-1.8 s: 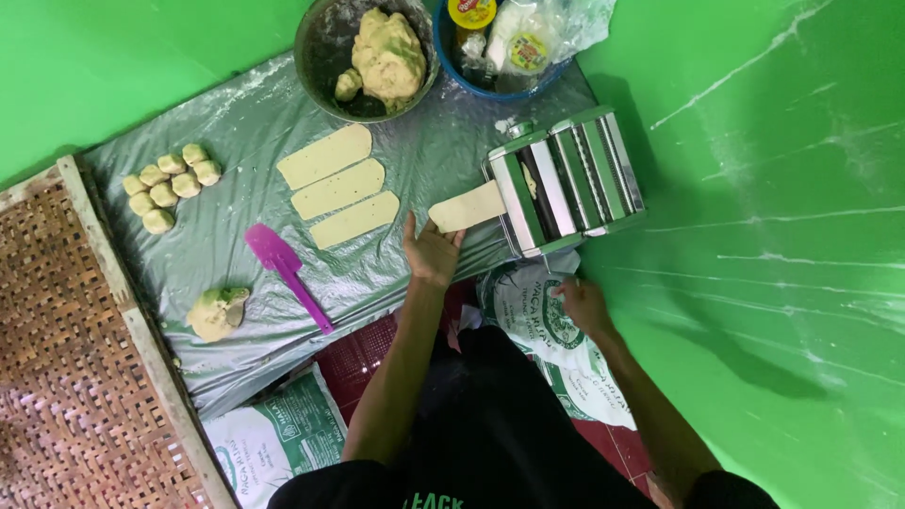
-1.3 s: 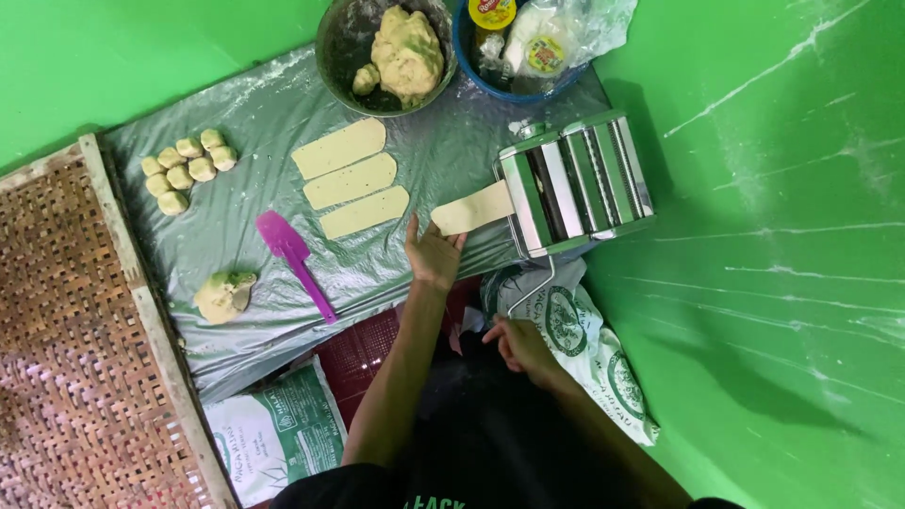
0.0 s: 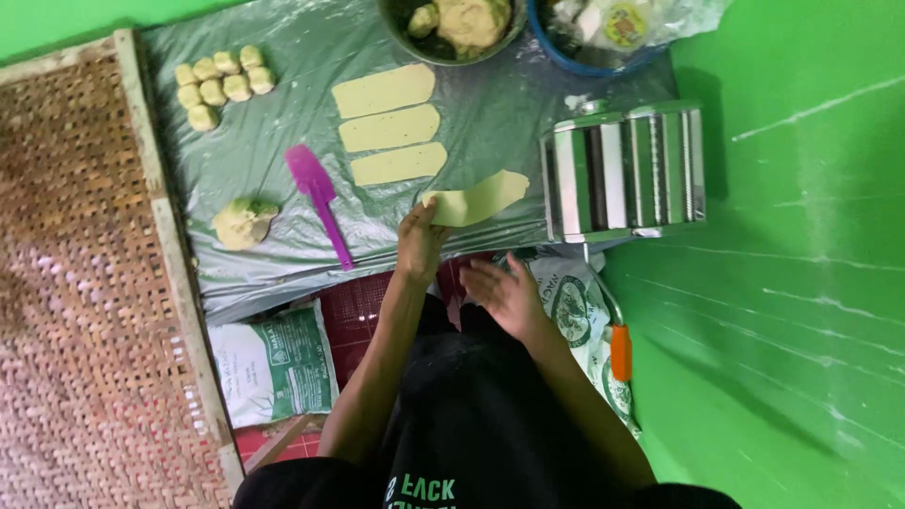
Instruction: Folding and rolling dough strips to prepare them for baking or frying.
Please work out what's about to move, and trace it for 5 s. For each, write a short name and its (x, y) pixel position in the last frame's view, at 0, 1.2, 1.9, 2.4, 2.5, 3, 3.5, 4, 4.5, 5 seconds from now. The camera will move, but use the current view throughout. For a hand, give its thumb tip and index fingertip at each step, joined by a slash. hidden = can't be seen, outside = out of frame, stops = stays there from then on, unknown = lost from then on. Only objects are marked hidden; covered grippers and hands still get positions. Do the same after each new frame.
long flat dough strip: (475, 202) (405, 196) (384, 194) (388, 193) stops
left hand: (430, 200)/(439, 200) (364, 196)/(360, 193) (399, 229)/(374, 191) (406, 232)/(371, 190) (403, 231)/(369, 191) (402, 235)/(363, 196) (393, 231)/(364, 199) (387, 238)/(359, 202) (375, 231)/(358, 205) (362, 223)/(358, 227)
right hand: (512, 254)/(475, 262) (468, 173)/(473, 171) (418, 202)/(442, 168) (421, 203)/(443, 168) (419, 202)/(442, 167) (426, 201)/(447, 166) (438, 200)/(445, 171) (443, 206)/(452, 174) (444, 206)/(452, 175) (413, 202)/(418, 206)

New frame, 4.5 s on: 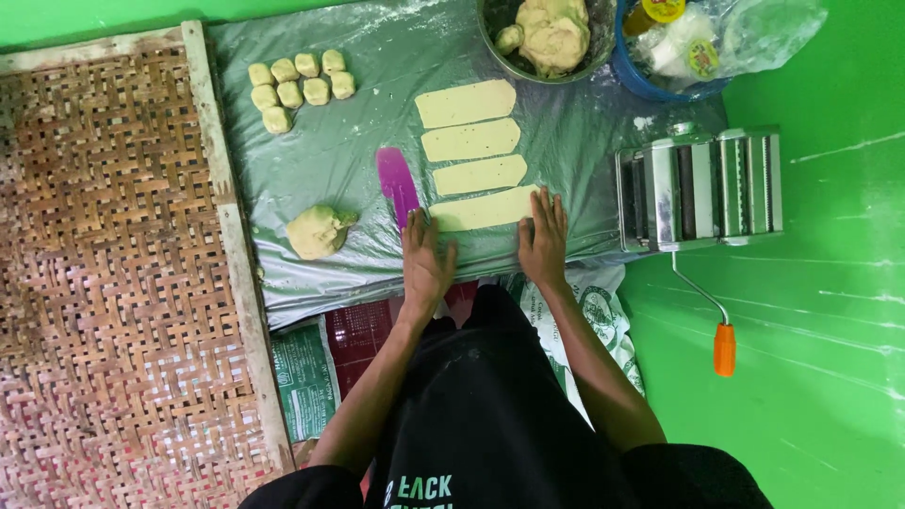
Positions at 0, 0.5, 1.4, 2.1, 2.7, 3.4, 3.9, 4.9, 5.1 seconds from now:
clear plastic cup with yellow-green label: (701, 57) (701, 57) (706, 14) (794, 78) (828, 82) (669, 120) (660, 123) (648, 126) (645, 128)
left hand: (456, 245)/(436, 218) (445, 237)/(439, 241) (549, 196)/(547, 213) (652, 90)/(654, 90) (665, 92)/(666, 92) (577, 131)/(589, 155) (565, 135)/(584, 158) (552, 136)/(570, 157) (551, 138)/(568, 158)
right hand: (522, 220)/(532, 191) (502, 216)/(506, 220) (662, 52)/(665, 47) (696, 135)/(691, 126) (678, 160)/(677, 132) (684, 165)/(688, 165) (693, 173)/(687, 151) (669, 116)/(705, 150) (671, 114)/(683, 144)

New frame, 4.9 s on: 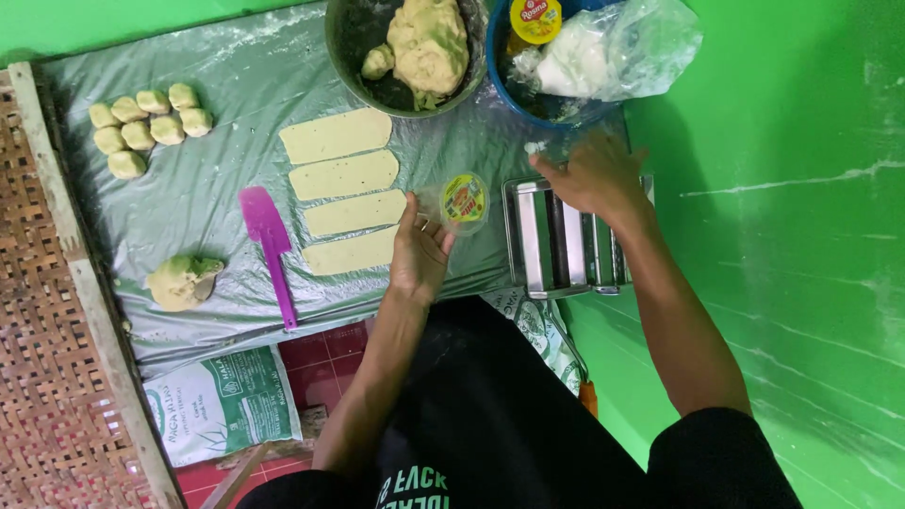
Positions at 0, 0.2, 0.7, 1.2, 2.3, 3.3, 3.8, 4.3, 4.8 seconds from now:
pasta machine crank with orange grip: (590, 397) (590, 397) (590, 397) (590, 397) (590, 397) (590, 397) (550, 339) (603, 370) (499, 378)
clear plastic cup with yellow-green label: (461, 201) (459, 202) (463, 207) (461, 210) (464, 197) (461, 219) (428, 291) (413, 307) (433, 290)
left hand: (401, 190)/(437, 202) (400, 192)/(435, 203) (405, 195)/(439, 206) (406, 194)/(436, 207) (411, 189)/(441, 204) (408, 209)/(440, 217) (376, 276)/(412, 276) (356, 292)/(396, 290) (380, 268)/(414, 272)
right hand: (532, 156)/(583, 185) (524, 160)/(554, 183) (528, 184)/(544, 184) (537, 172)/(544, 180) (513, 233)/(513, 233) (561, 339)/(597, 303) (553, 319)/(543, 317) (580, 355)/(584, 347) (472, 353)/(473, 376)

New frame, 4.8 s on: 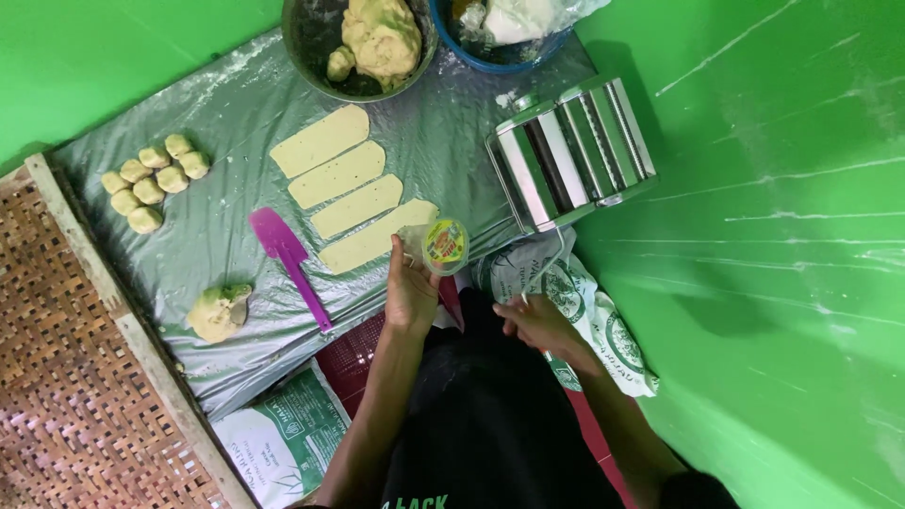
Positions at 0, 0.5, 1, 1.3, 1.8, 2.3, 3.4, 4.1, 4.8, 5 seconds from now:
pasta machine crank with orange grip: (530, 317) (531, 316) (531, 316) (531, 316) (531, 316) (531, 316) (642, 279) (616, 296) (577, 316) (655, 277)
clear plastic cup with yellow-green label: (443, 243) (458, 226) (472, 219) (476, 218) (466, 216) (446, 219) (438, 247) (446, 250) (447, 245) (458, 244)
left hand: (388, 231)/(422, 234) (405, 214)/(437, 221) (421, 207)/(453, 216) (426, 207)/(458, 216) (418, 208)/(449, 213) (395, 211)/(431, 218) (386, 235)/(422, 241) (396, 236)/(428, 243) (398, 231)/(429, 239) (407, 229)/(438, 236)
right hand: (498, 302)/(506, 326) (567, 204)/(570, 184) (545, 156)/(531, 123) (541, 162)/(524, 125) (487, 156)/(515, 123) (474, 129)/(515, 119) (623, 273)/(631, 260) (584, 287)/(601, 270) (552, 309)/(549, 309) (622, 267)/(632, 250)

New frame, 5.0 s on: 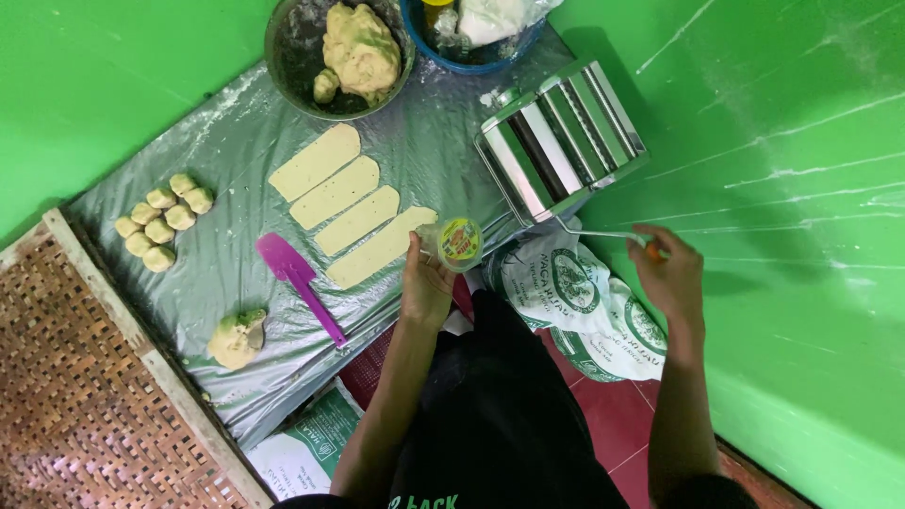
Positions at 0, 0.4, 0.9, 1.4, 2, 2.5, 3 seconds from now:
pasta machine crank with orange grip: (658, 254) (571, 263) stops
clear plastic cup with yellow-green label: (457, 240) (461, 231) (469, 230) (460, 208) (460, 184) (468, 164) (493, 114)
left hand: (405, 230)/(438, 235) (410, 218)/(446, 224) (418, 218)/(447, 222) (414, 198)/(440, 206) (411, 177)/(445, 187) (420, 156)/(452, 168) (442, 126)/(467, 136)
right hand: (625, 249)/(633, 231) (543, 263)/(561, 246) (472, 264)/(465, 244) (472, 247)/(455, 229) (520, 146)/(514, 124) (511, 153)/(515, 141) (483, 139)/(486, 70)

